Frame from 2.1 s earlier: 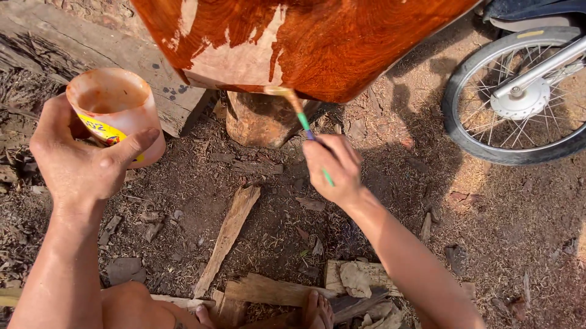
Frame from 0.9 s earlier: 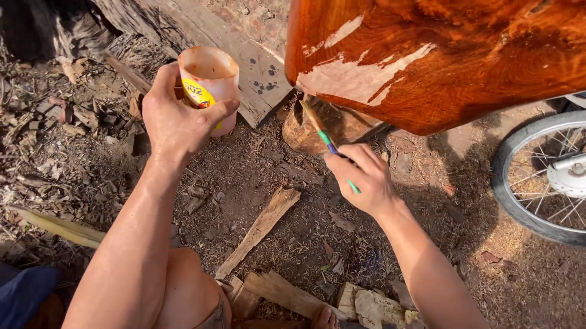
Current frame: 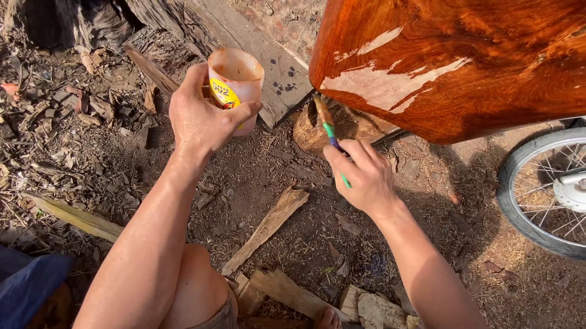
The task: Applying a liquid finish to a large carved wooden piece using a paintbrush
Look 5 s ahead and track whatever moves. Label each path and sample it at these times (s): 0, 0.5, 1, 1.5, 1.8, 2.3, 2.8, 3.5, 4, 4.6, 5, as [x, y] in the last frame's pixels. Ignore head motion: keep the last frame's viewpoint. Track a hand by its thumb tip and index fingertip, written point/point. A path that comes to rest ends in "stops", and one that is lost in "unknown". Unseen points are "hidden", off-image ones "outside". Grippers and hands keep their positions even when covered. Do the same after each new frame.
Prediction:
translucent plastic cup with yellow label: [234, 89] [252, 92] [263, 99] [334, 145] [367, 112] [288, 98] [292, 101] [294, 103] [289, 100] stops
paintbrush with green and blue handle: [331, 135] [346, 116] [323, 140] [369, 152] [504, 113] [450, 129] [376, 166] [547, 143] [391, 161] [378, 156] [402, 128]
left hand: [254, 104]/[222, 79] [270, 113]/[237, 75] [280, 126]/[252, 84] [331, 171]/[329, 127] [366, 139]/[351, 96] [305, 124]/[272, 84] [309, 129]/[278, 89] [309, 129]/[284, 98] [304, 126]/[276, 87] [301, 125]/[272, 85] [301, 127]/[272, 84]
right hand: [331, 158]/[329, 151] [352, 140]/[342, 139] [328, 165]/[317, 164] [368, 149]/[362, 147] [521, 133]/[522, 129] [463, 152]/[449, 146] [382, 192]/[371, 191] [529, 188]/[533, 182] [397, 184]/[385, 184] [386, 178]/[374, 180] [400, 160]/[387, 156]

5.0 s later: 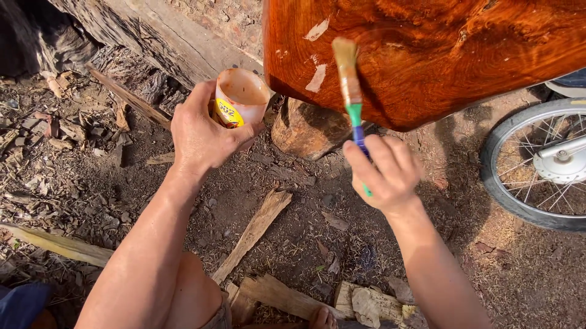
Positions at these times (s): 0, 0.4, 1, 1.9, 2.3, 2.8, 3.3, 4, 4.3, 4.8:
translucent plastic cup with yellow label: [240, 100] [240, 100] [232, 100] [216, 92] [220, 90] [229, 94] [228, 99] [240, 103] stops
paintbrush with green and blue handle: [355, 117] [361, 100] [365, 77] [293, 112] [290, 112] outside hidden [540, 88] outside [552, 125]
left hand: [259, 127]/[225, 87] [258, 126]/[223, 86] [253, 125]/[217, 86] [238, 116]/[199, 80] [240, 115]/[205, 79] [245, 114]/[217, 90] [242, 114]/[208, 82] [250, 119]/[227, 98] stops
right hand: [358, 149]/[344, 146] [364, 129]/[356, 126] [370, 114]/[360, 109] [298, 135]/[289, 137] [295, 140]/[282, 140] [553, 21]/[536, 35] unknown

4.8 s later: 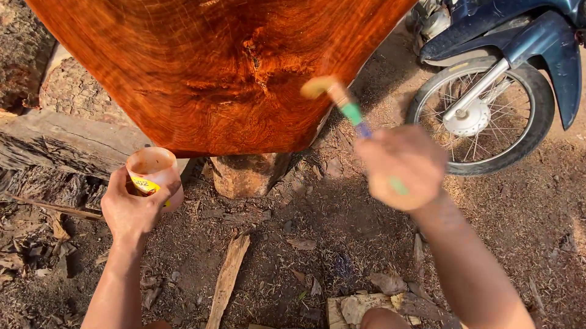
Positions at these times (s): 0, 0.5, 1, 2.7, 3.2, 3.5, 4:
translucent plastic cup with yellow label: [155, 176] [147, 177] [141, 178] [127, 178] [110, 175] [116, 182] [97, 228]
paintbrush with green and blue handle: [355, 119] [304, 190] [311, 170] outside [47, 83] outside [145, 169]
left hand: [168, 186]/[140, 175] [163, 186]/[133, 178] [159, 186]/[125, 172] [141, 191]/[118, 175] [132, 188]/[101, 173] [136, 195]/[105, 176] [117, 237]/[82, 222]
right hand: [368, 151]/[362, 148] [313, 208]/[304, 206] [306, 189]/[312, 190] outside [59, 111]/[76, 103] [39, 94]/[44, 74] [147, 190]/[147, 185]

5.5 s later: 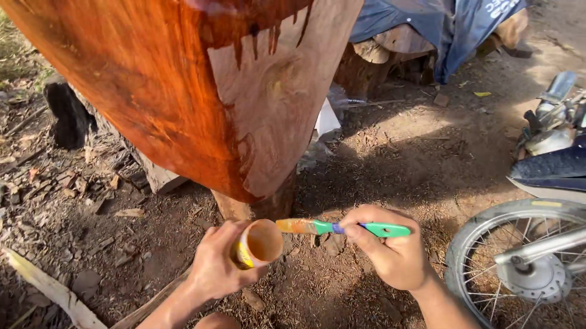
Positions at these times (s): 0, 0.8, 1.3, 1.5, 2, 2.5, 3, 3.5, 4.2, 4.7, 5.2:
translucent plastic cup with yellow label: [259, 244] [367, 104] outside hidden hidden hidden hidden outside hidden hidden outside
paintbrush with green and blue handle: [337, 228] outside outside outside outside outside hidden outside outside outside outside
left hand: [262, 270]/[251, 228] [398, 129]/[331, 82] unknown
right hand: [346, 231]/[338, 228] outside outside outside outside outside unknown

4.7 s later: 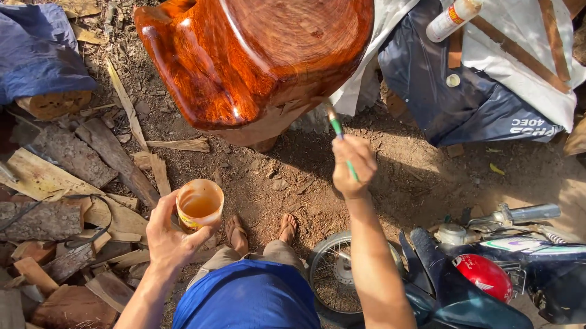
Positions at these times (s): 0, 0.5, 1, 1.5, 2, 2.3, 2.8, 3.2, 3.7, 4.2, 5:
translucent plastic cup with yellow label: [200, 205] [268, 165] [250, 148] [236, 180] [232, 192] [237, 187] [283, 154] [275, 143] [242, 166] [228, 174] [240, 179]
paintbrush with green and blue handle: [339, 133] [289, 158] [356, 116] [330, 135] [316, 139] [343, 121] [302, 153] [346, 118] [347, 131] [361, 139] [349, 145]
left hand: [214, 222]/[186, 190] [274, 181]/[260, 149] [264, 164]/[236, 138] [255, 189]/[218, 170] [250, 203]/[215, 184] [257, 198]/[222, 177] [295, 169]/[273, 141] [286, 156]/[261, 135] [260, 176]/[226, 160] [242, 183]/[218, 167] [248, 187]/[231, 172]
right hand: [337, 148]/[331, 148] [291, 158]/[283, 160] [363, 126]/[356, 126] [336, 149]/[329, 151] [325, 149]/[318, 151] [352, 135]/[345, 136] [303, 152]/[296, 152] [350, 129]/[344, 129] [352, 147]/[346, 147] [360, 151]/[362, 149] [338, 140]/[339, 133]

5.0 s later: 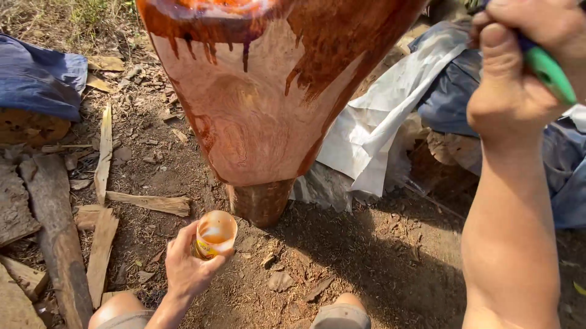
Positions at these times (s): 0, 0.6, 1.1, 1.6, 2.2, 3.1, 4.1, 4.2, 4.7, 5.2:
translucent plastic cup with yellow label: [216, 235] [220, 240] [213, 230] [207, 229] [212, 236] [203, 240] [193, 244] [190, 246] [190, 248] [199, 252]
paintbrush with green and blue handle: [517, 41] [329, 83] [292, 53] outside [213, 95] [257, 72] [169, 95] [190, 164] [205, 114] [278, 100]
left hand: [229, 251]/[203, 223] [232, 258]/[210, 228] [223, 246]/[207, 218] [216, 247]/[201, 218] [218, 255]/[202, 226] [213, 257]/[197, 229] [202, 258]/[186, 232] [200, 260]/[184, 235] [198, 266]/[183, 237] [208, 270]/[190, 242]
right hand: [486, 27]/[480, 18] [344, 101]/[325, 98] [300, 79]/[300, 81] outside [226, 119]/[224, 113] [265, 82]/[267, 77] [168, 142]/[175, 126] [182, 190]/[193, 183] [199, 162]/[206, 139] [285, 114]/[284, 109]

